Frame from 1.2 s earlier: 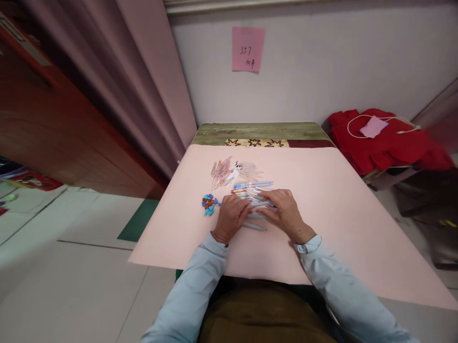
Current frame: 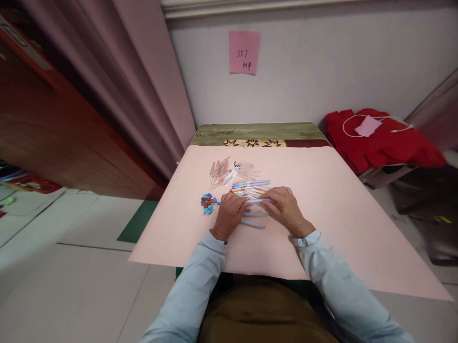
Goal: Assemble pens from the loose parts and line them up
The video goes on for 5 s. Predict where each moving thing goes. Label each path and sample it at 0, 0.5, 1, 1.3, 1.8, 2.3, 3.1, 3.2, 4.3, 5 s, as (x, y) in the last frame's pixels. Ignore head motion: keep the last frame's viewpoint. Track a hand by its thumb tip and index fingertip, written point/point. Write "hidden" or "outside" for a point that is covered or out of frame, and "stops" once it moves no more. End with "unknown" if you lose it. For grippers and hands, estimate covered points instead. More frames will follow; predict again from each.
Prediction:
light blue pen: (255, 214) (255, 214) (255, 214) (255, 214) (252, 214) (254, 202) (255, 206) (255, 208) (257, 202) (258, 197)
left hand: (248, 204)/(249, 203) (245, 204)/(252, 200) (243, 203)/(246, 200) (239, 201)/(242, 195) (237, 203)/(240, 201) (249, 205)/(250, 202) (252, 210)/(252, 206) (253, 211)/(253, 208) (251, 205)/(249, 206) (246, 202)/(248, 199)
right hand: (261, 201)/(261, 200) (267, 196)/(268, 196) (269, 195)/(268, 194) (268, 197)/(267, 193) (260, 212)/(259, 213) (261, 204)/(258, 200) (260, 206)/(256, 205) (260, 208)/(253, 206) (256, 207)/(257, 199) (268, 197)/(265, 194)

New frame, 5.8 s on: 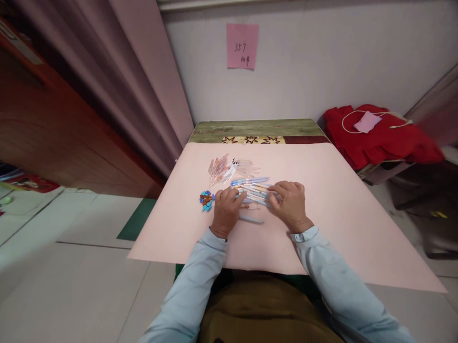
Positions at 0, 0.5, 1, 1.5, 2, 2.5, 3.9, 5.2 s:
light blue pen: (250, 221) (248, 221) (256, 200) (253, 203) (253, 203) (256, 201) stops
left hand: (243, 200)/(248, 195) (238, 203)/(247, 195) (249, 204)/(250, 198) (250, 205)/(250, 203) (250, 206)/(249, 206) (250, 205)/(248, 205) (246, 201)/(247, 198) (242, 199)/(243, 196)
right hand: (272, 193)/(268, 192) (250, 225)/(256, 223) (258, 202)/(259, 200) (259, 202)/(259, 205) (258, 201)/(260, 208) (258, 202)/(257, 201) (262, 198)/(262, 196) (269, 199)/(269, 201)

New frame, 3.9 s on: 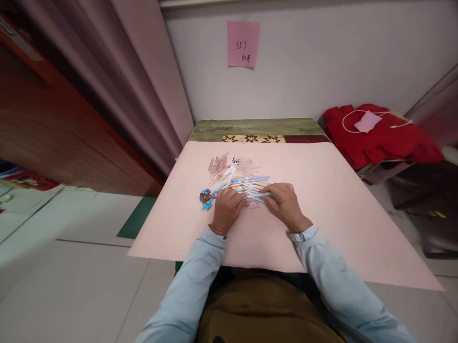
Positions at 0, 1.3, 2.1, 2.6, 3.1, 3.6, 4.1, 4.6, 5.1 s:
light blue pen: hidden hidden hidden (253, 211) (251, 208) (243, 200) (243, 196) (249, 194) (250, 196)
left hand: (246, 200)/(247, 197) (242, 198)/(243, 195) (237, 199)/(240, 196) (231, 211)/(234, 207) (221, 200)/(224, 195) (226, 202)/(228, 200) (239, 195)/(240, 194) (244, 194)/(245, 194) (245, 195)/(246, 196)
right hand: (262, 196)/(262, 195) (269, 198)/(268, 199) (262, 205)/(261, 205) (254, 215)/(257, 211) (258, 206)/(258, 205) (251, 202)/(251, 196) (251, 199)/(245, 196) (255, 194)/(257, 196) (256, 194)/(258, 201)

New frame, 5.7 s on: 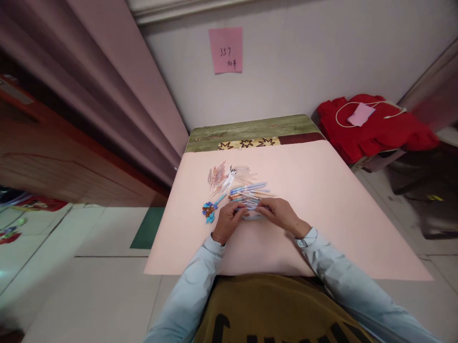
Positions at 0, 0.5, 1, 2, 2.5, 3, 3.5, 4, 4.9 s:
light blue pen: (253, 209) (257, 204) (267, 201) (259, 198) hidden hidden hidden hidden hidden
bunch of pastel pens: (250, 193) (250, 193) (250, 193) (250, 193) (255, 200) (257, 200) (257, 199) (255, 198) (248, 198)
left hand: (246, 208)/(248, 209) (240, 209)/(242, 207) (243, 210)/(242, 209) (242, 210)/(244, 207) (245, 205)/(249, 196) (250, 203)/(251, 196) (252, 204)/(252, 195) (248, 202)/(251, 196) (267, 240)/(266, 221)
right hand: (257, 209)/(260, 211) (267, 205)/(264, 203) (276, 201)/(277, 200) (269, 201)/(269, 199) (265, 212)/(267, 195) (265, 206)/(266, 194) (263, 204)/(268, 194) (258, 210)/(265, 194) (266, 205)/(264, 197)

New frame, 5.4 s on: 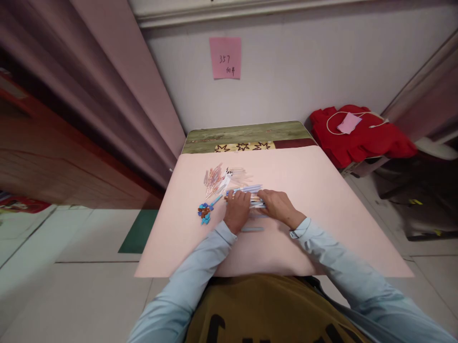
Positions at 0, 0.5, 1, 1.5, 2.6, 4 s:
left hand: (248, 202)/(251, 198) (242, 199)/(243, 201) (245, 202)/(245, 204) (249, 201)/(251, 199) (243, 201)/(243, 203) (244, 190)/(245, 191)
right hand: (260, 208)/(260, 198) (268, 204)/(268, 199) (282, 195)/(282, 194) (268, 201)/(269, 196) (270, 196)/(275, 194) (255, 193)/(255, 189)

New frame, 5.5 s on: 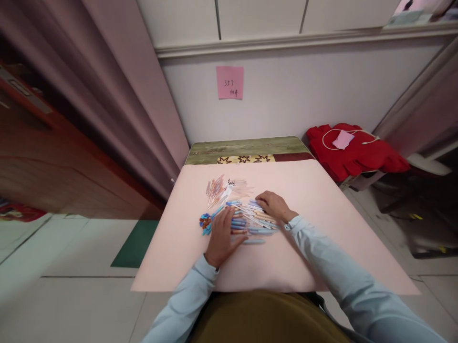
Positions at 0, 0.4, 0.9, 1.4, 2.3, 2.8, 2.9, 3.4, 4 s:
left hand: (245, 235)/(236, 210) (246, 245)/(232, 216) (242, 234)/(238, 213) (241, 230)/(236, 212) (256, 221)/(247, 204) (260, 239)/(256, 215) (259, 232)/(256, 213) (227, 231)/(229, 227) (235, 234)/(237, 230)
right hand: (259, 201)/(257, 200) (262, 205)/(260, 198) (261, 243)/(263, 208) (254, 237)/(252, 204) (270, 207)/(264, 195) (274, 206)/(271, 200) unknown

